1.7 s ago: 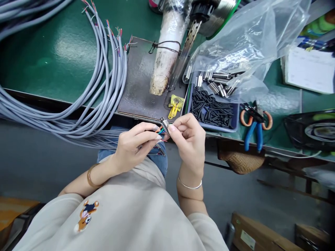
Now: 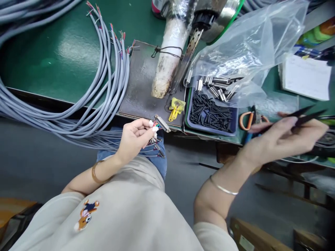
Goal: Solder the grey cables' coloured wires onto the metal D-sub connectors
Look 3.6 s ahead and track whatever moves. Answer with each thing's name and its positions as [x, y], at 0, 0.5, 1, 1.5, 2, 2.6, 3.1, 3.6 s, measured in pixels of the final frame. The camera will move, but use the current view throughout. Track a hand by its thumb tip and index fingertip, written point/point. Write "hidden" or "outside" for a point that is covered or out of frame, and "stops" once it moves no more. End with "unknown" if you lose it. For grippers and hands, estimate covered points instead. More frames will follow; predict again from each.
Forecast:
black tweezers: [296, 119] [164, 137] [166, 135] [165, 135] [178, 138] [167, 136] [167, 137] hidden
left hand: [161, 129]/[153, 129] [159, 128]/[151, 130] [161, 129]/[152, 131] [159, 127]/[152, 129] [158, 128]/[151, 128] [158, 128]/[153, 129] [158, 127]/[151, 126] [153, 132]/[150, 124]
right hand: [233, 103]/[223, 109] [162, 137]/[160, 133] [162, 135]/[160, 131] [161, 135]/[159, 131] [176, 138]/[175, 132] [162, 136]/[160, 131] [163, 136]/[161, 134] unknown

